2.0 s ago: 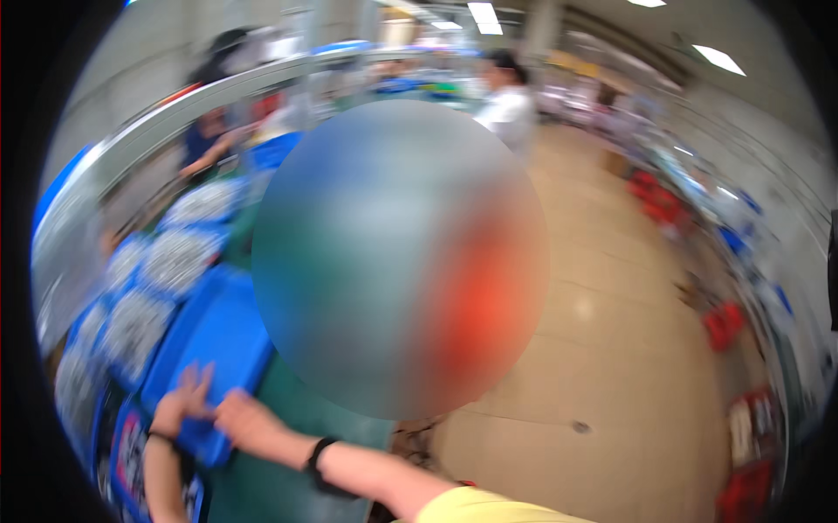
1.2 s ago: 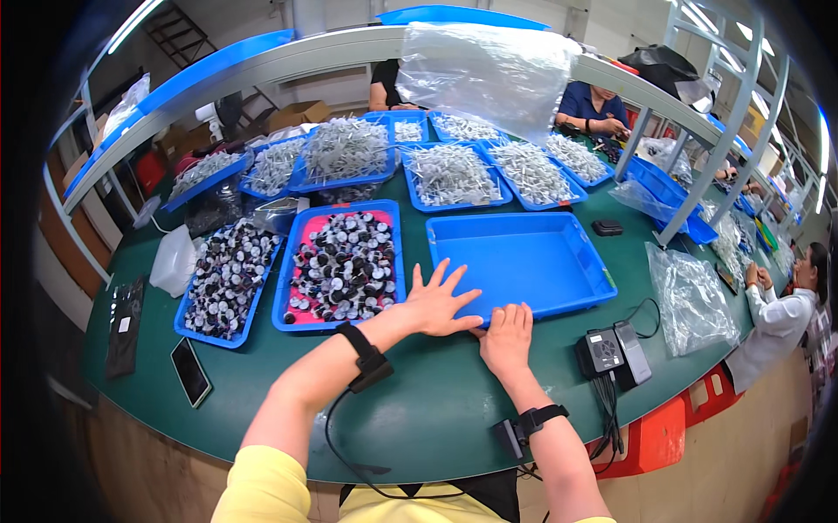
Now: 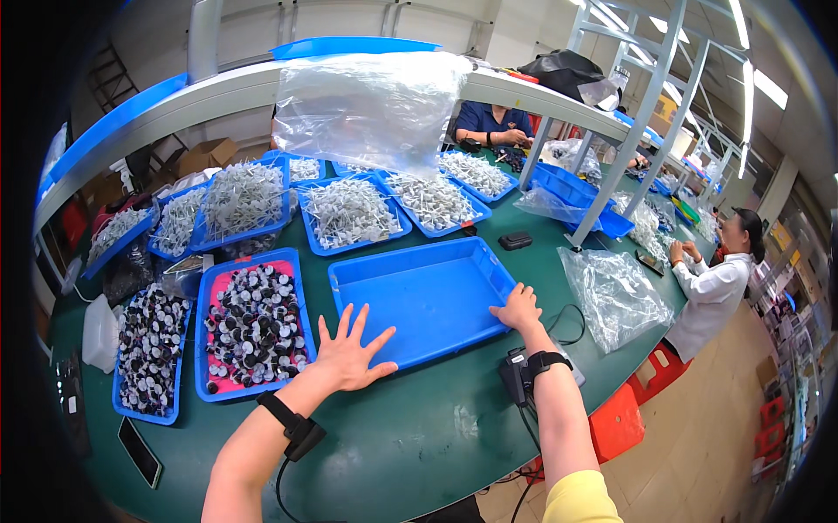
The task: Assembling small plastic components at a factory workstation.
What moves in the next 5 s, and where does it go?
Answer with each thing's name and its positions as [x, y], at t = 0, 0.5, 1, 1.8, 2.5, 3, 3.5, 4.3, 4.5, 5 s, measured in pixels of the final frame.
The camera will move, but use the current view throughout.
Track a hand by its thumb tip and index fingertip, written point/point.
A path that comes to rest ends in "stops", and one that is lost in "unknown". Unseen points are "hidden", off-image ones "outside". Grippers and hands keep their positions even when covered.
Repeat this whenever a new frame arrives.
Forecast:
blue tray of black and white round parts: [151, 350] [151, 350] [151, 350] [151, 350] [156, 356] [151, 362] [167, 392] [176, 397] stops
pink-lined blue tray of round parts: [251, 324] [251, 324] [251, 324] [251, 324] [271, 319] [273, 351] [311, 388] [282, 384] stops
silver anti-static bag: [183, 275] [183, 275] [183, 275] [183, 275] [183, 275] [183, 275] [183, 275] [201, 276] [199, 286] [160, 226]
right hand: [491, 311]/[523, 287] [505, 317]/[528, 293] [490, 306]/[514, 284] [388, 336]/[388, 306] [340, 341]/[340, 328] [343, 387]/[351, 368] [371, 434]/[382, 421] [224, 284]/[238, 286] [223, 288]/[232, 288] [182, 200]/[186, 193]

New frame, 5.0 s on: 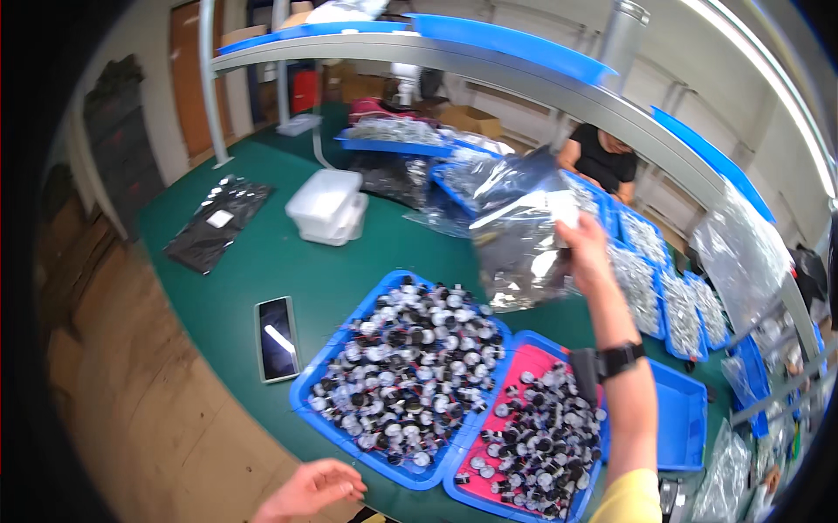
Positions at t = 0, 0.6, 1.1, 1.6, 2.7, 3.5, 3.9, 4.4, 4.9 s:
silver anti-static bag: [521, 233] [454, 279] [242, 223] [186, 258] [212, 233] stops
small shiny metal tool: [568, 290] [568, 290] [568, 290] [568, 290] [568, 290] [547, 290] [797, 347] [793, 333] [810, 340]
small black and white round parts: hidden hidden [486, 301] [480, 301] [442, 344] hidden hidden hidden hidden
left hand: [350, 484]/[358, 477] [430, 370]/[437, 335] [221, 290]/[221, 270] [178, 286]/[173, 274] [219, 262]/[219, 258] [290, 461]/[292, 448] [291, 438]/[289, 428] [307, 426]/[304, 427] [312, 425]/[310, 425]
right hand: [557, 223]/[559, 215] [506, 276]/[508, 264] [545, 303]/[544, 288] [487, 311]/[468, 282] [450, 367]/[442, 342] [561, 308]/[561, 293] [788, 343]/[799, 327] [793, 369]/[801, 349] [807, 363]/[819, 348]

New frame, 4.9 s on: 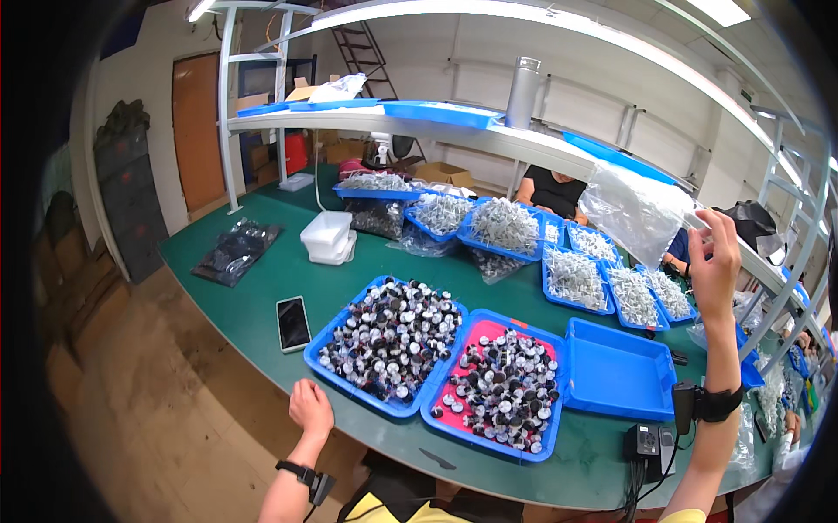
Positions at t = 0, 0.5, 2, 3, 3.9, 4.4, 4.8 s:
small shiny metal tool: [695, 220] [648, 155] hidden [706, 213] stops
left hand: [315, 389]/[313, 389] [324, 422]/[315, 412] [256, 352]/[258, 358] [329, 294]/[329, 295] [463, 290]/[461, 310] [271, 358]/[258, 363] [334, 408]/[339, 414]
right hand: [695, 231]/[700, 214] [660, 164]/[661, 154] [458, 512]/[465, 510] outside outside outside [547, 471]/[552, 464]

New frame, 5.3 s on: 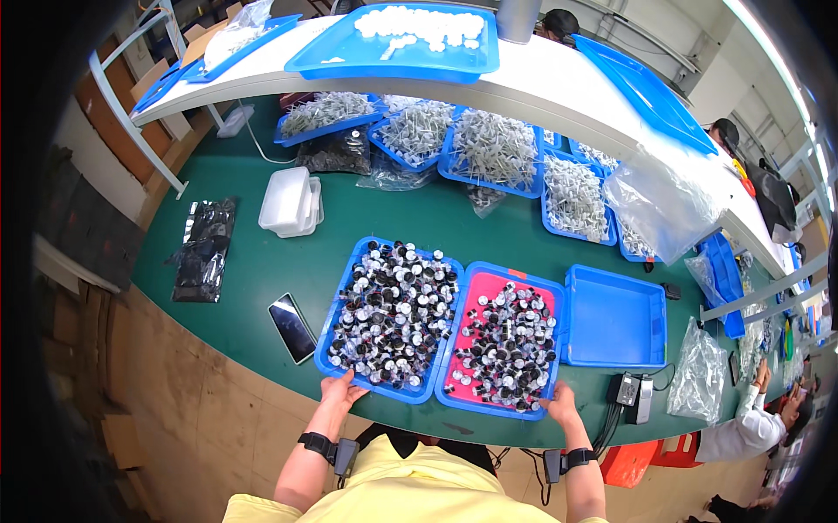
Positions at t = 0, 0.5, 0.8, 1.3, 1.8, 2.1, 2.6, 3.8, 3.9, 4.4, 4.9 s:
blue tray of black and white round parts: [390, 318] [417, 300] stops
pink-lined blue tray of round parts: [503, 340] [506, 342] [501, 343] [500, 359] [491, 349] stops
clear plastic bag with white labels: [697, 373] [697, 373] [697, 373] [697, 373] [697, 373] [697, 373] [697, 373] [701, 368] [702, 369] [599, 346] [530, 345]
left hand: [351, 370]/[353, 370] [339, 375]/[346, 382] [348, 392]/[346, 398] [350, 394]/[355, 400] [376, 392]/[387, 401] [394, 378]/[397, 384] [404, 361]/[399, 366] [395, 340]/[383, 340] [404, 333]/[392, 332] [546, 332]/[540, 303] [469, 333]/[467, 307]
right hand: [538, 401]/[546, 389] [537, 391]/[531, 377] [523, 391]/[521, 380] [529, 404]/[530, 397] [514, 388]/[516, 386] [512, 386]/[511, 386] [650, 399]/[647, 395] [683, 373]/[689, 371] [683, 370]/[690, 367] [545, 416]/[548, 396] [600, 421]/[582, 417]

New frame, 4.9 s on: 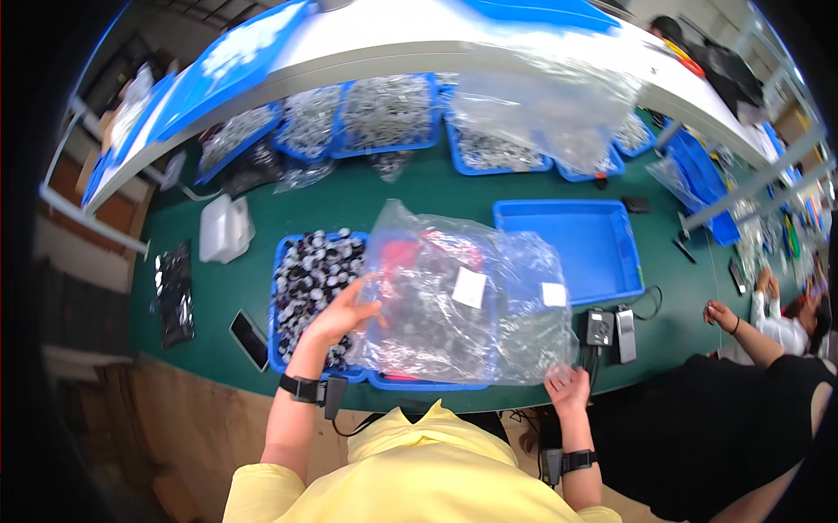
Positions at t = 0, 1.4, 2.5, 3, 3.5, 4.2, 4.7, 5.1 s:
clear plastic bag with white labels: [465, 301] [193, 365] [270, 334] [265, 301] [288, 296] [333, 295] [313, 292] [313, 292]
left hand: [380, 304]/[379, 279] [161, 438]/[159, 423] [191, 314]/[191, 321] [187, 285]/[185, 298] [209, 288]/[208, 293] [329, 336]/[317, 298] outside unknown
right hand: [580, 366]/[561, 365] [329, 368]/[333, 377] [293, 390]/[287, 373] unknown

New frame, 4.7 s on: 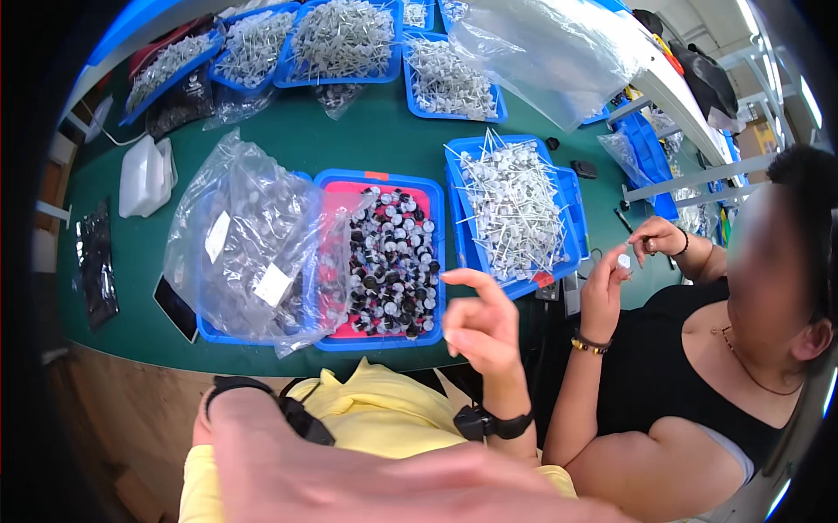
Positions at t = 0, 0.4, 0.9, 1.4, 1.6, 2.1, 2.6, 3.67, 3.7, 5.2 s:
right hand: [452, 336]/[449, 274] [431, 291]/[427, 280] [461, 299]/[452, 311] [459, 304]/[452, 316] stops

